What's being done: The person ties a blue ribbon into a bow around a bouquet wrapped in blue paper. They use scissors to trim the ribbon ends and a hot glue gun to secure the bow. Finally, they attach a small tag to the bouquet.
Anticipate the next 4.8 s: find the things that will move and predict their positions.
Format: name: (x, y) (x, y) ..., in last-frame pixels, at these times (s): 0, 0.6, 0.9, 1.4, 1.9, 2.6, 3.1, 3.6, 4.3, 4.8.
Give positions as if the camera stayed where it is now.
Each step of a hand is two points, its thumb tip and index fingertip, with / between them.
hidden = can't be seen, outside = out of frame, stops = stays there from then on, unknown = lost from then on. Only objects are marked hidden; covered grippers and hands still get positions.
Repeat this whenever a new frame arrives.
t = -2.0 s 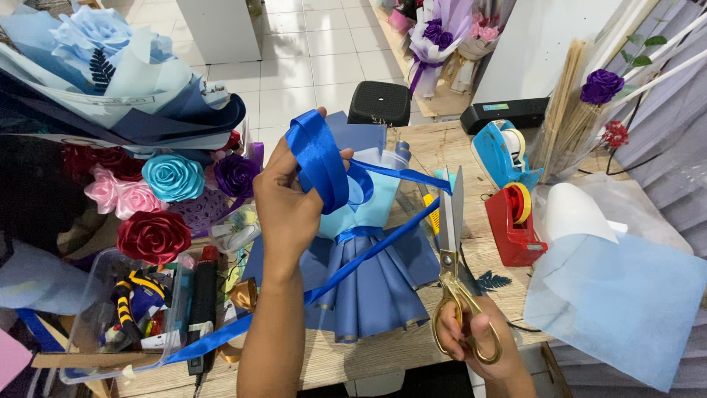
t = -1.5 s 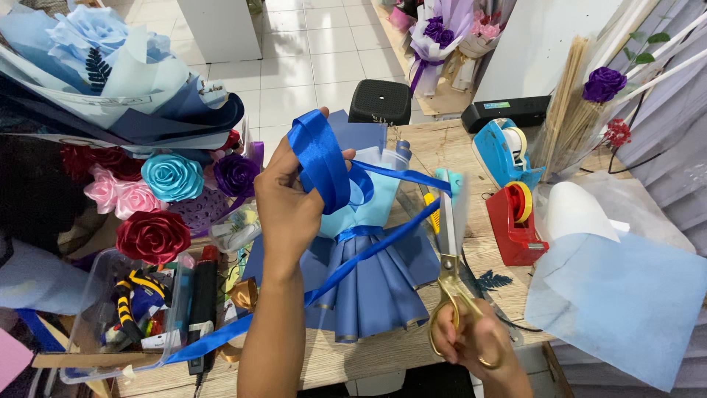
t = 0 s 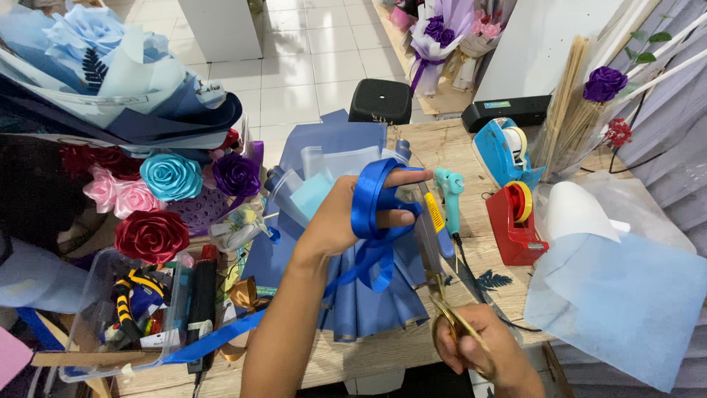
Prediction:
gold-handled scissors: (439, 293) (445, 296) (443, 300) (445, 306) (453, 307) (489, 264) (465, 217) stops
looped blue satin ribbon: (373, 201) (374, 208) (373, 211) (361, 211) (358, 210) (360, 198) (378, 237) (354, 209) (357, 172) (364, 172)
long blue satin ribbon strip: (329, 290) (329, 290) (327, 294) (325, 294) (323, 295) (326, 248) stops
left hand: (416, 217)/(428, 175) (415, 234)/(429, 181) (414, 242)/(429, 185) (409, 239)/(422, 183) (404, 234)/(416, 182) (403, 239)/(390, 155) (409, 304)/(427, 204) (399, 239)/(379, 160) (352, 201)/(344, 187) (371, 203)/(363, 153)
right hand: (464, 340)/(455, 356) (491, 342)/(473, 359) (490, 348)/(474, 363) (496, 355)/(468, 372) (497, 360)/(476, 378) (470, 278)/(493, 296) (418, 227)/(411, 179) (377, 215)/(375, 221) (356, 166)/(358, 174) (370, 154)/(362, 159)

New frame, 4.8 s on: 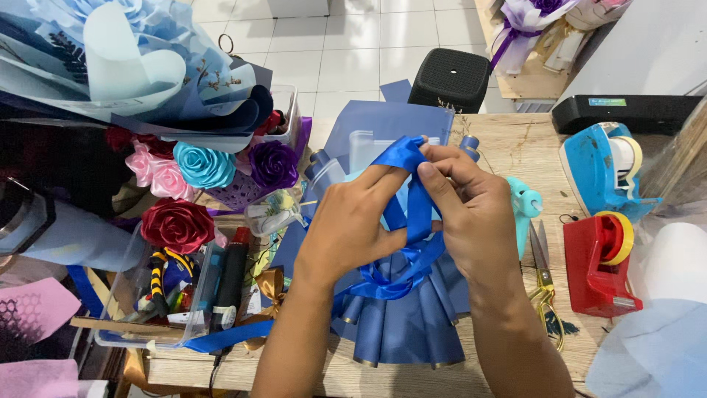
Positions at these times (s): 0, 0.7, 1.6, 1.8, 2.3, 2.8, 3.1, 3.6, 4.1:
looped blue satin ribbon: (414, 188) (408, 177) (368, 183) (354, 192) (401, 249) (453, 266) (478, 265) (378, 172) (415, 194)
left hand: (416, 225)/(416, 162) (417, 201)/(409, 165) (379, 207)/(373, 123) (390, 219)/(368, 122) (412, 348)/(457, 207) (460, 355)/(488, 229) (478, 353)/(512, 250) (399, 205)/(376, 133) (426, 238)/(396, 208)
right hand: (424, 168)/(414, 171) (420, 173)/(421, 192) (398, 243)/(405, 247) (393, 294)/(398, 304) (406, 267)/(403, 263) (510, 177)/(487, 152) (497, 170)/(490, 146) (547, 257)/(535, 237) (454, 191)/(450, 147)

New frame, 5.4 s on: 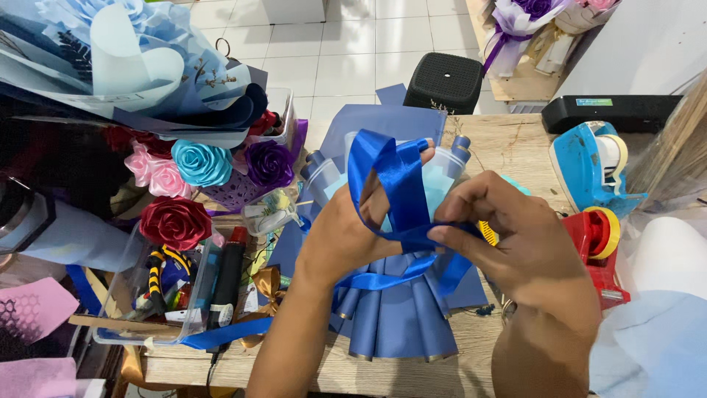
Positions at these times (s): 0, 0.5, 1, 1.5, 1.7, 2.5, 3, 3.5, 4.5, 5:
looped blue satin ribbon: (400, 190) (382, 179) (378, 174) (381, 184) (389, 184) (403, 185) (359, 175) (371, 191) (411, 195) (414, 198)
left hand: (437, 240)/(426, 158) (423, 218)/(391, 137) (411, 202)/(402, 134) (397, 237)/(400, 136) (398, 215)/(417, 146) (437, 223)/(434, 164) (404, 203)/(364, 125) (410, 215)/(380, 133) (438, 226)/(430, 170) (435, 223)/(436, 166)
right hand: (435, 233)/(454, 220) (457, 261)/(460, 243) (400, 218)/(404, 212) (417, 243)/(411, 234) (415, 237)/(425, 218) (400, 222)/(416, 223) (410, 235)/(411, 208) (455, 260)/(445, 251) (438, 206)/(439, 188) (430, 226)/(428, 210)

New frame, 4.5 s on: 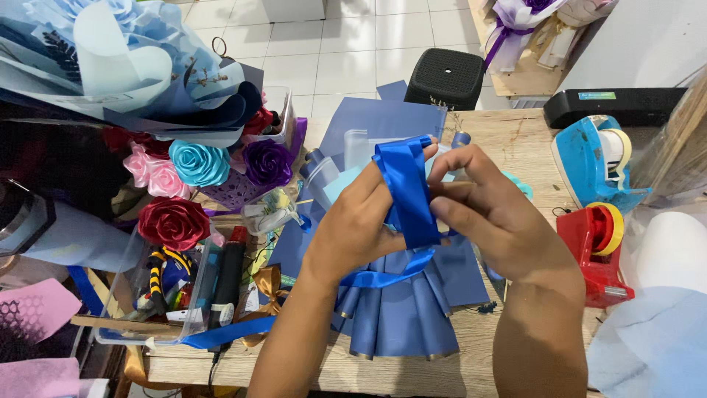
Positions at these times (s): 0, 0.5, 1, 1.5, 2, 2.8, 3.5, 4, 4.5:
looped blue satin ribbon: (410, 192) (413, 195) (412, 195) (398, 178) (394, 167) (360, 151) (354, 152) (408, 185) (437, 198)
left hand: (437, 224)/(428, 167) (434, 221)/(435, 163) (437, 218)/(437, 166) (419, 198)/(418, 159) (385, 192)/(416, 145) (396, 178)/(384, 156) (387, 164)/(368, 122) (391, 202)/(416, 174) (420, 203)/(438, 177)
right hand: (437, 204)/(438, 185) (429, 224)/(427, 208) (419, 228)/(399, 226) (428, 206)/(436, 177) (397, 219)/(382, 207) (376, 238)/(366, 237) (519, 324)/(532, 293) (539, 116)/(534, 148) (478, 153)/(506, 152)

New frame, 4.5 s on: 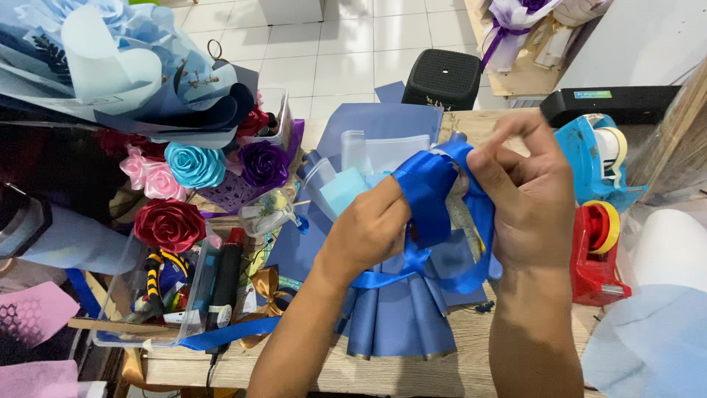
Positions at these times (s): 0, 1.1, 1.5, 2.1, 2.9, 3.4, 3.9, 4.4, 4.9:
looped blue satin ribbon: (431, 197) (420, 183) (419, 181) (398, 174) (386, 168) (372, 163) (381, 165) (380, 175) (328, 172)
left hand: (415, 202)/(432, 175) (376, 194)/(389, 201) (369, 195)/(377, 191) (372, 180)/(382, 169) (386, 181)/(384, 173) (383, 182)/(369, 174) (387, 195)/(363, 156) (414, 249)/(376, 165) (382, 209)/(322, 123)
right hand: (470, 151)/(498, 150) (466, 163)/(436, 167) (433, 206)/(454, 200) (429, 203)/(443, 183) (431, 177)/(452, 159) (458, 178)/(465, 136) (456, 193)/(467, 151) (461, 193)/(468, 161) (455, 239)/(457, 181)

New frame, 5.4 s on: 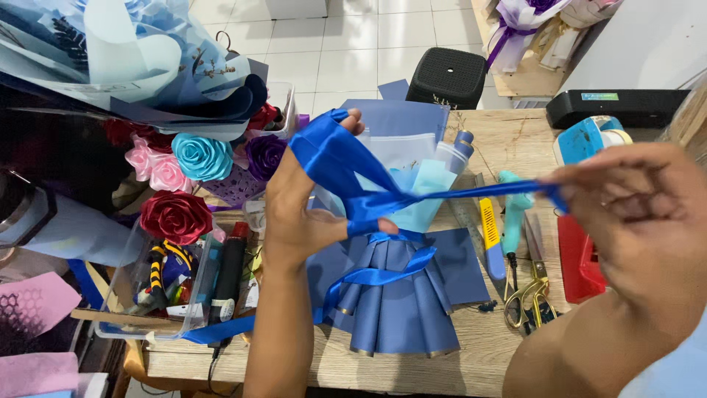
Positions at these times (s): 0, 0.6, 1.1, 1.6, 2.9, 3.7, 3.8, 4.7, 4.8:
looped blue satin ribbon: (345, 175) (402, 209) (395, 205) (401, 189) (401, 183) (403, 180) (401, 180) (418, 188) (419, 190)
left hand: (399, 231)/(346, 127) (444, 276)/(427, 169) (441, 273)/(420, 165) (383, 223)/(416, 159) (390, 218)/(417, 152) (392, 216)/(416, 166) (390, 221)/(414, 166) (405, 229)/(431, 165) (400, 231)/(427, 180)
right hand: (562, 185)/(588, 166) (484, 204)/(468, 182) (426, 239)/(431, 230) (408, 229)/(405, 219) (404, 206)/(403, 195) (404, 217)/(406, 225) (405, 222)/(411, 228) (420, 230)/(425, 231) (422, 228)/(430, 215)

